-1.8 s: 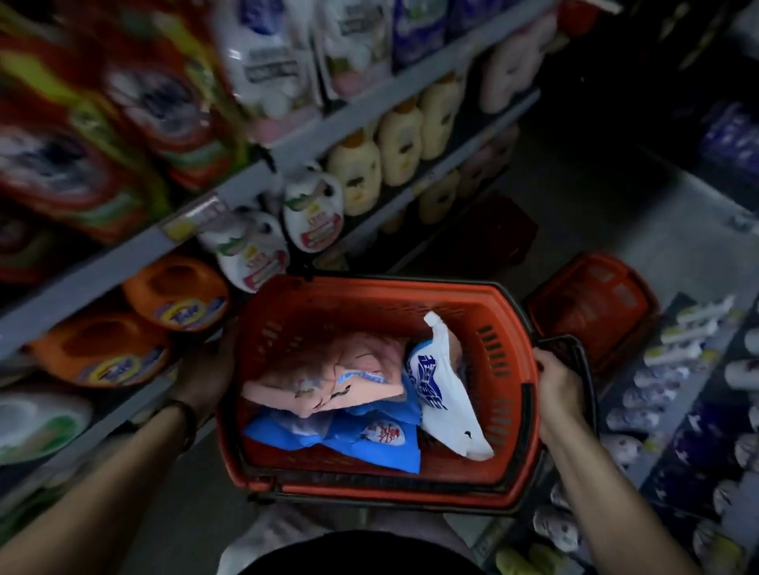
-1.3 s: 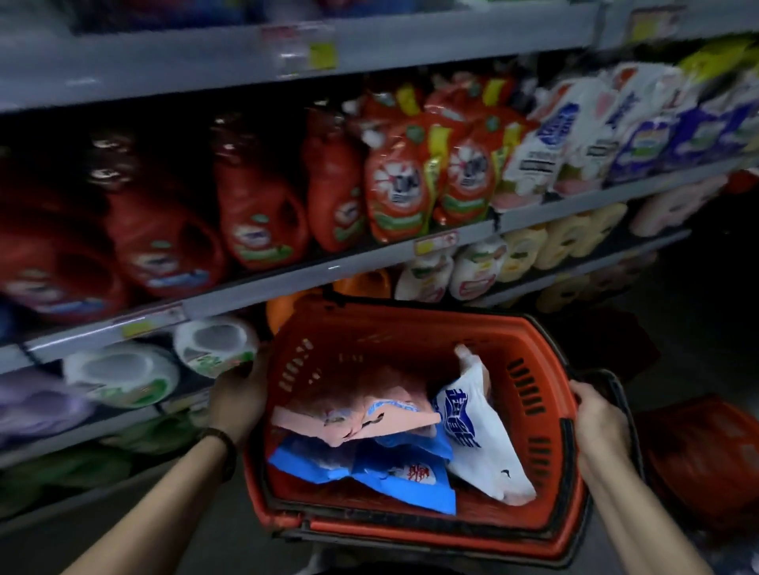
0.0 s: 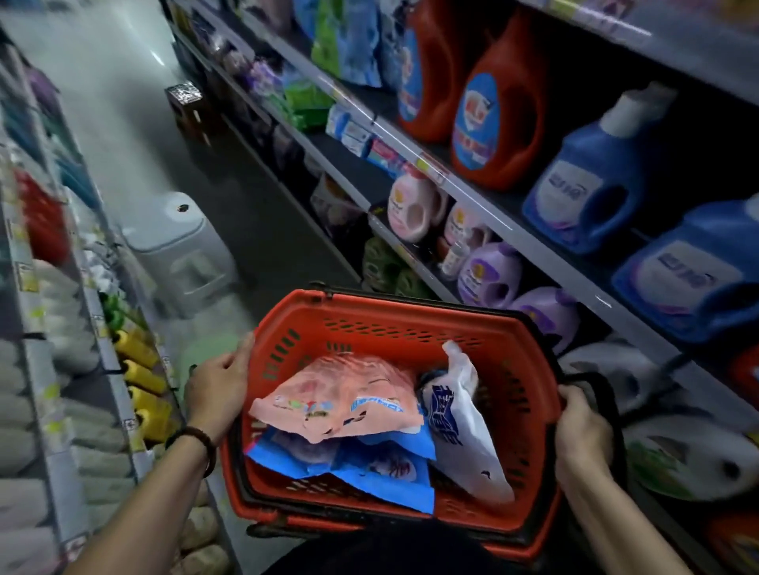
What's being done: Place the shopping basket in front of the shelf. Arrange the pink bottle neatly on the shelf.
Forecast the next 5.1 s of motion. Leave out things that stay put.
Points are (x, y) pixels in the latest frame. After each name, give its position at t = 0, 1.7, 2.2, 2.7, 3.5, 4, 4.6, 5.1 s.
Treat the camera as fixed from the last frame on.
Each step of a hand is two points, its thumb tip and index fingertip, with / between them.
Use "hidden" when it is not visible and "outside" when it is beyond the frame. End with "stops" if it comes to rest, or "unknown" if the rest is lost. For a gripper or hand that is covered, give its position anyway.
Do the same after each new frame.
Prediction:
red shopping basket: (394, 417) hidden (203, 106) (204, 84) (233, 120) (245, 160) (256, 197) (257, 192)

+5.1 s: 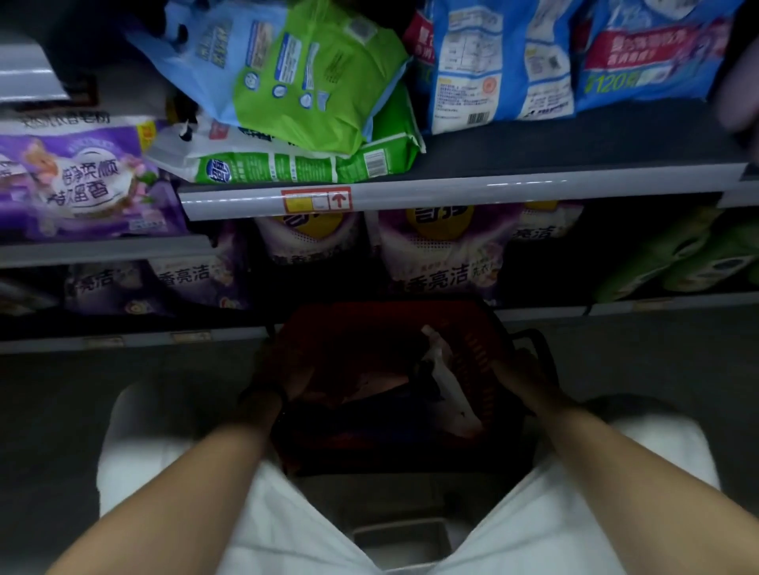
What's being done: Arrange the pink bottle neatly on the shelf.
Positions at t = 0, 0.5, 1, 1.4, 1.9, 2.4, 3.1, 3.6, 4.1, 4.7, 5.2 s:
red shopping basket: (401, 385) (394, 446) hidden hidden hidden hidden hidden hidden hidden hidden hidden
left hand: (319, 346)/(297, 336) (360, 308)/(357, 320) outside unknown
right hand: (491, 356)/(496, 365) (426, 305)/(428, 314) outside unknown

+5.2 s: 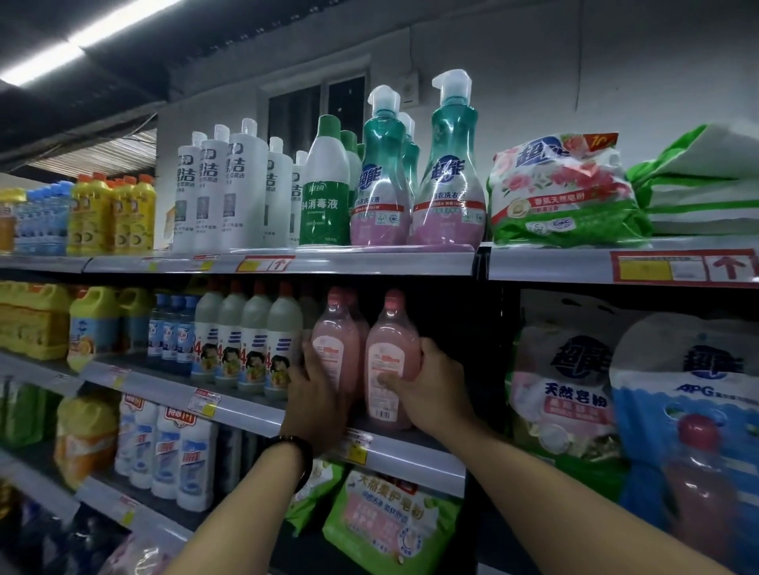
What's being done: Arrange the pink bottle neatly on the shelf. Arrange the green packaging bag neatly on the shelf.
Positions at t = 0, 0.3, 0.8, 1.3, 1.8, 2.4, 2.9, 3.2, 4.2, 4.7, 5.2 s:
pink bottle: (702, 492) (702, 492) (702, 492) (716, 517) (685, 514) (622, 466) (502, 367) (448, 368) (440, 364) stops
left hand: (356, 384)/(304, 346) (349, 382)/(308, 339) (463, 416)/(453, 399) outside/(667, 530) (690, 561)/(684, 501) (480, 466)/(463, 460) (474, 474)/(451, 429) (475, 477)/(456, 431) (551, 486)/(539, 453) outside outside
right hand: (380, 378)/(405, 349) (374, 377)/(402, 341) (475, 406)/(477, 394) (738, 523)/(734, 475) (711, 534)/(701, 493) (625, 473)/(631, 450) (502, 367)/(520, 362) (449, 370)/(462, 359) (648, 463)/(653, 455) outside outside

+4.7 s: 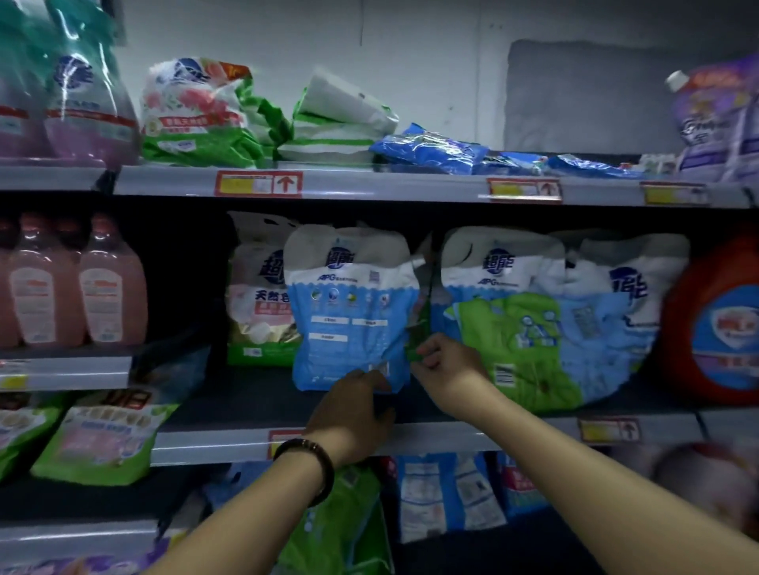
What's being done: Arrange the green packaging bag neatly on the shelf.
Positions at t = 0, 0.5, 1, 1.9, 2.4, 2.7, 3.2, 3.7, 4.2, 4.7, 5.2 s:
green and light-blue detergent bag: (540, 350) (528, 351) (524, 353) (399, 423) outside outside outside outside outside outside outside
left hand: (392, 407)/(391, 386) (518, 372)/(496, 356) (522, 364)/(496, 345) (297, 454)/(355, 448) outside outside outside outside outside outside (176, 562)/(182, 556)
right hand: (414, 362)/(422, 357) (525, 391)/(546, 353) (516, 396)/(544, 354) (457, 408)/(432, 404) outside outside outside outside outside outside/(14, 478) (180, 542)/(189, 540)

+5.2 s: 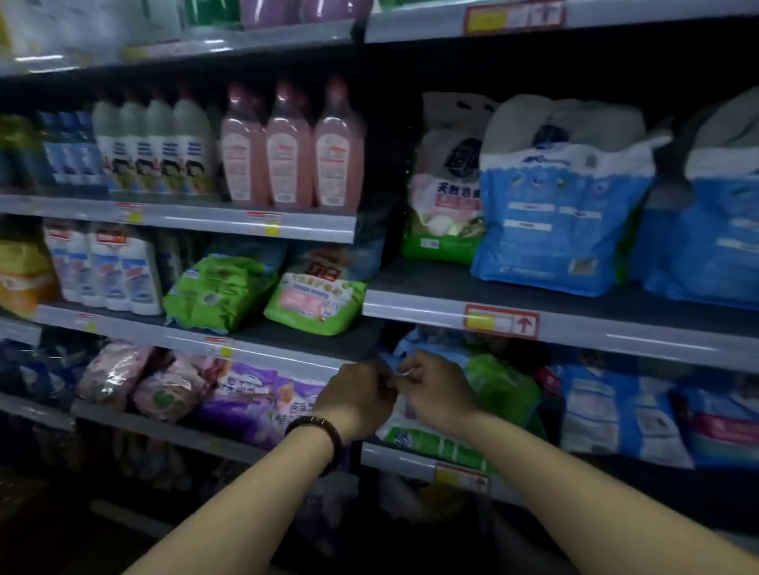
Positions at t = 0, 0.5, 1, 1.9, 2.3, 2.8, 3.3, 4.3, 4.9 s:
green and light-blue detergent bag: (486, 379) (486, 379) (448, 388) (450, 447) (403, 434) (294, 394) (317, 300) (303, 303) (307, 299)
left hand: (389, 389)/(390, 387) (508, 459)/(489, 424) (493, 432)/(467, 425) (472, 457)/(458, 436) (394, 451)/(392, 428) (259, 397)/(257, 390) (282, 334)/(277, 303) (317, 348)/(297, 308) (301, 319)/(293, 291)
right hand: (393, 374)/(397, 376) (549, 448)/(560, 463) (490, 390)/(500, 401) (536, 468)/(535, 500) (454, 465)/(439, 443) (309, 398)/(317, 375) (310, 284)/(326, 276) (310, 292)/(347, 273) (310, 318)/(330, 283)

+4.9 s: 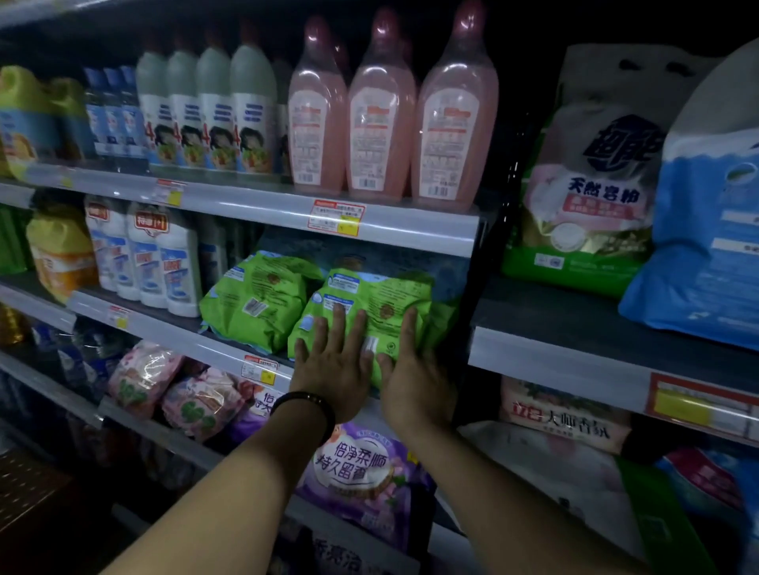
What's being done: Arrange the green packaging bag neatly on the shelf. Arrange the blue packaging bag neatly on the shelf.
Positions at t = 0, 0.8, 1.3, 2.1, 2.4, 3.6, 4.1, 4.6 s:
green and light-blue detergent bag: (368, 314) (352, 319) (352, 319) (352, 319) (352, 319) hidden hidden hidden
blue and white detergent pouch: (706, 213) (706, 213) (705, 226) (730, 240) outside outside hidden hidden
left hand: (367, 348)/(360, 308) (522, 428)/(480, 430) outside/(747, 273) outside outside unknown
right hand: (380, 349)/(411, 304) (595, 447)/(579, 424) outside outside outside unknown

